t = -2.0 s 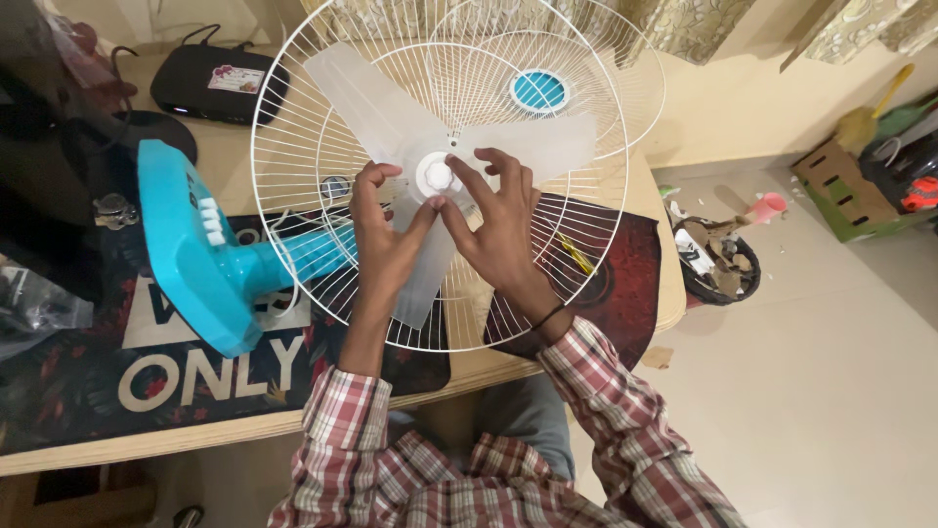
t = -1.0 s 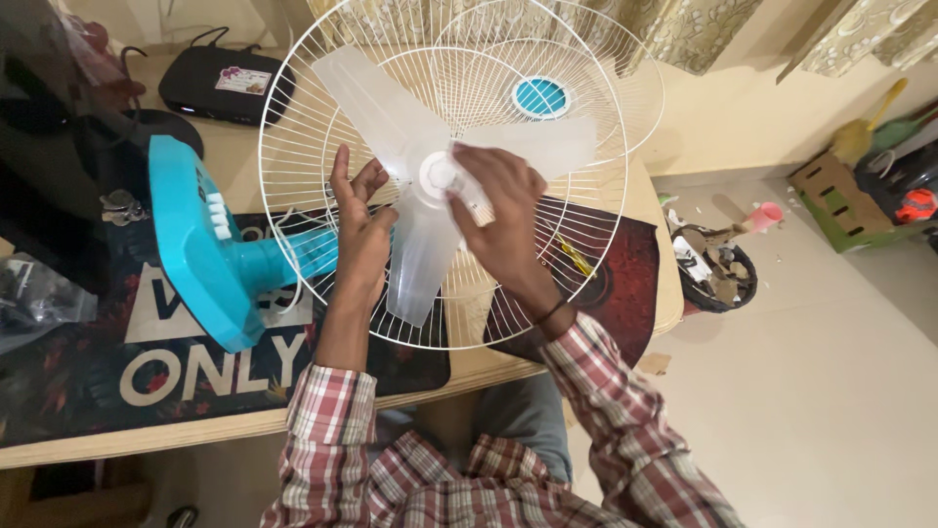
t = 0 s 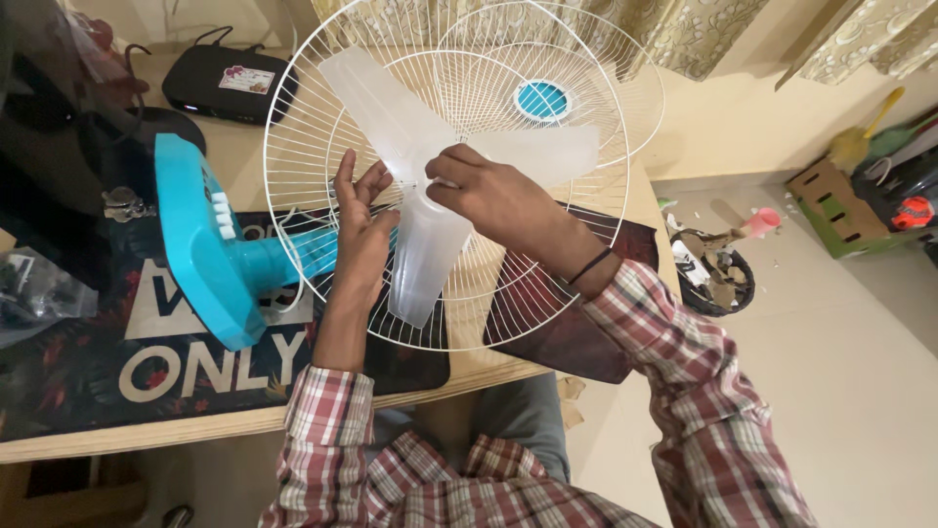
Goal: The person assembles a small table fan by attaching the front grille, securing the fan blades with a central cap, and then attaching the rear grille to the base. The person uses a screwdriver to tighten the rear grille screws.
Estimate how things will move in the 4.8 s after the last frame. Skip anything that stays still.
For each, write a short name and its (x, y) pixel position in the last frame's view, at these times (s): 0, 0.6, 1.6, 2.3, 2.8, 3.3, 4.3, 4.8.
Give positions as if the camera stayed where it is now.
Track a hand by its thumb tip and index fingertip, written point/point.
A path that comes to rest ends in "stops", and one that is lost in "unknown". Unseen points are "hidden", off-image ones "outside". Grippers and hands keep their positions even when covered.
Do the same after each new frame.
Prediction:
left hand: (395, 220)/(352, 150) (393, 216)/(349, 148) (383, 221)/(367, 169) stops
right hand: (454, 205)/(433, 191) (424, 176)/(450, 157) (485, 158)/(492, 139) (444, 205)/(429, 190) (494, 156)/(492, 142) (431, 187)/(431, 164) (458, 163)/(473, 151) (441, 191)/(429, 177)

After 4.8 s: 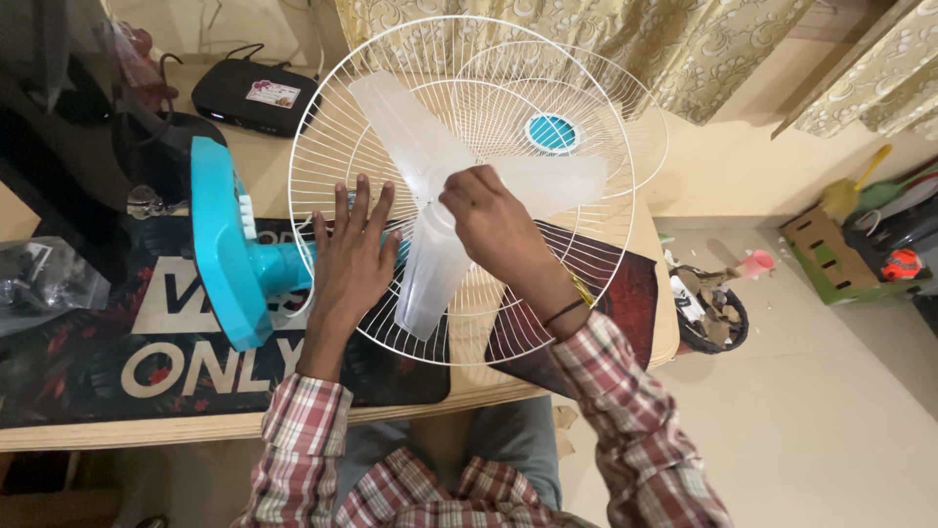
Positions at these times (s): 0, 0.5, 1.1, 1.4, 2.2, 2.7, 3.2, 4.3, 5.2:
white round blade cap: (457, 202) (454, 206) (453, 189) stops
right hand: (457, 213)/(447, 199) (469, 226)/(451, 224) (484, 187)/(490, 175) (434, 193)/(448, 174) (474, 208)/(442, 168) (470, 196)/(488, 182) (439, 203)/(445, 177) (486, 207)/(486, 177) (433, 192)/(459, 181)

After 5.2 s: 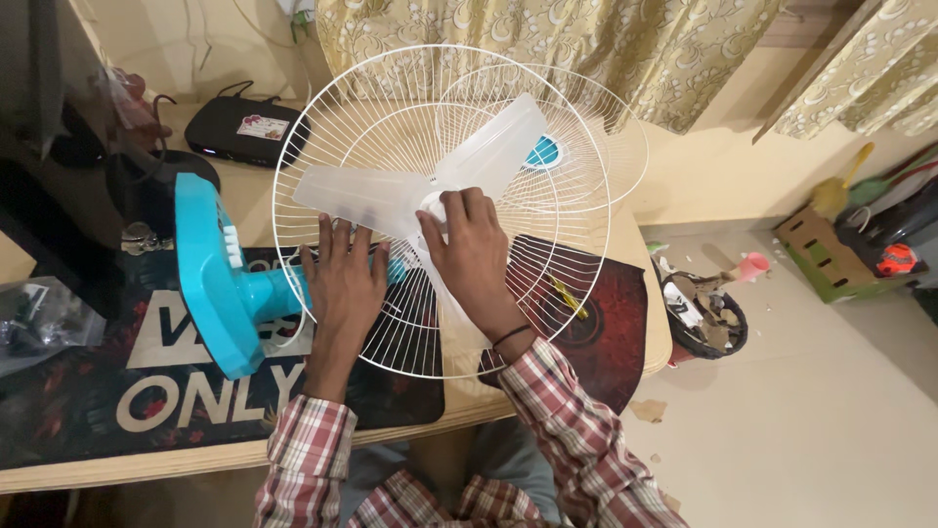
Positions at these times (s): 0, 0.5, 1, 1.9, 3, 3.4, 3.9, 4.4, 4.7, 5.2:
right hand: (420, 214)/(444, 203) (425, 220)/(437, 200) (438, 232)/(429, 209) (429, 202)/(463, 203) (426, 223)/(438, 206) (434, 228)/(435, 210) (450, 221)/(455, 189) (427, 202)/(457, 209) (418, 213)/(449, 214) (420, 218)/(448, 216)

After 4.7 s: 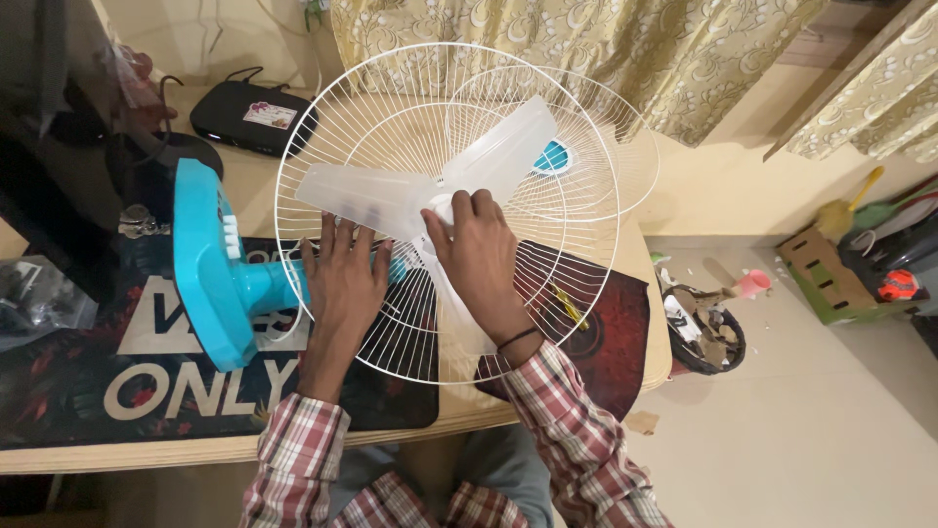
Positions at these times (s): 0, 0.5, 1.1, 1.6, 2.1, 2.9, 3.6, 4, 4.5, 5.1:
right hand: (425, 213)/(456, 217) (427, 218)/(455, 219) (431, 226)/(450, 207) (434, 228)/(451, 205) (496, 224)/(501, 213) (420, 210)/(458, 216) (425, 219)/(456, 217) (425, 225)/(454, 216) (433, 232)/(449, 207) (490, 196)/(497, 188)

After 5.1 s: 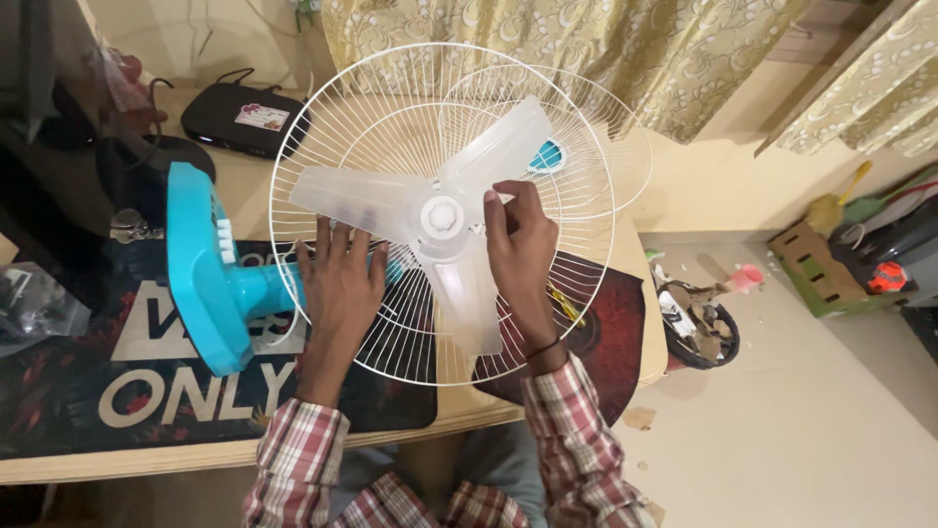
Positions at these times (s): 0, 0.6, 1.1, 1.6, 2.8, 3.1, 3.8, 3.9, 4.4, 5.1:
right hand: (487, 194)/(494, 187) (415, 205)/(454, 213) (423, 209)/(448, 218) (421, 213)/(446, 219) (424, 231)/(441, 207) (477, 204)/(483, 209) (422, 211)/(453, 214) (423, 213)/(451, 221) (424, 220)/(451, 219) (422, 227)/(448, 209)

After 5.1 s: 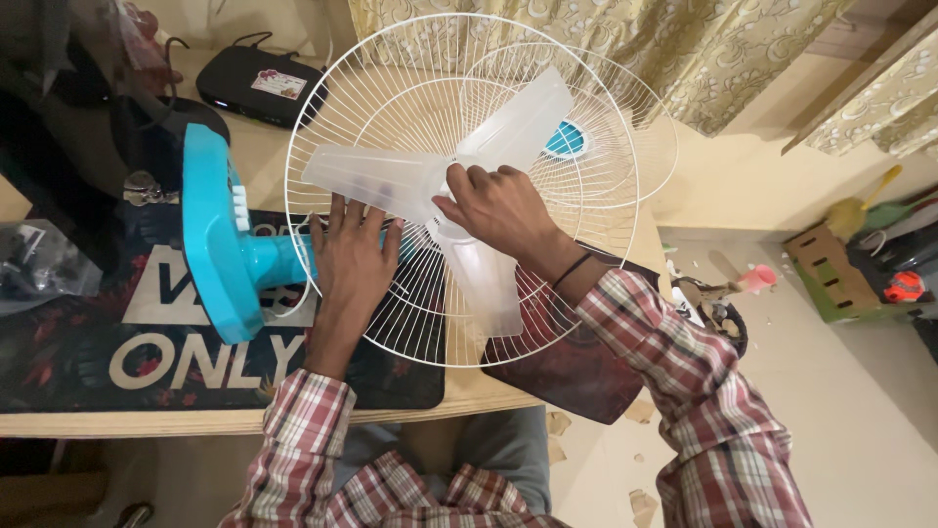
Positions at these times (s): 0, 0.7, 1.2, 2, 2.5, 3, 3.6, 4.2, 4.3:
left hand: (398, 223)/(385, 190) (398, 223)/(382, 191) (398, 224)/(383, 190) (400, 223)/(384, 190) (402, 222)/(386, 188) (406, 231)/(392, 190) (390, 270)/(378, 239) (237, 280)/(219, 249) (201, 254)/(172, 220)
right hand: (438, 204)/(466, 187) (459, 187)/(491, 187) (442, 209)/(461, 183) (450, 212)/(458, 180) (582, 247)/(595, 225) (594, 290)/(626, 268) (572, 285)/(588, 274) (575, 277)/(596, 263) (574, 279)/(596, 262)

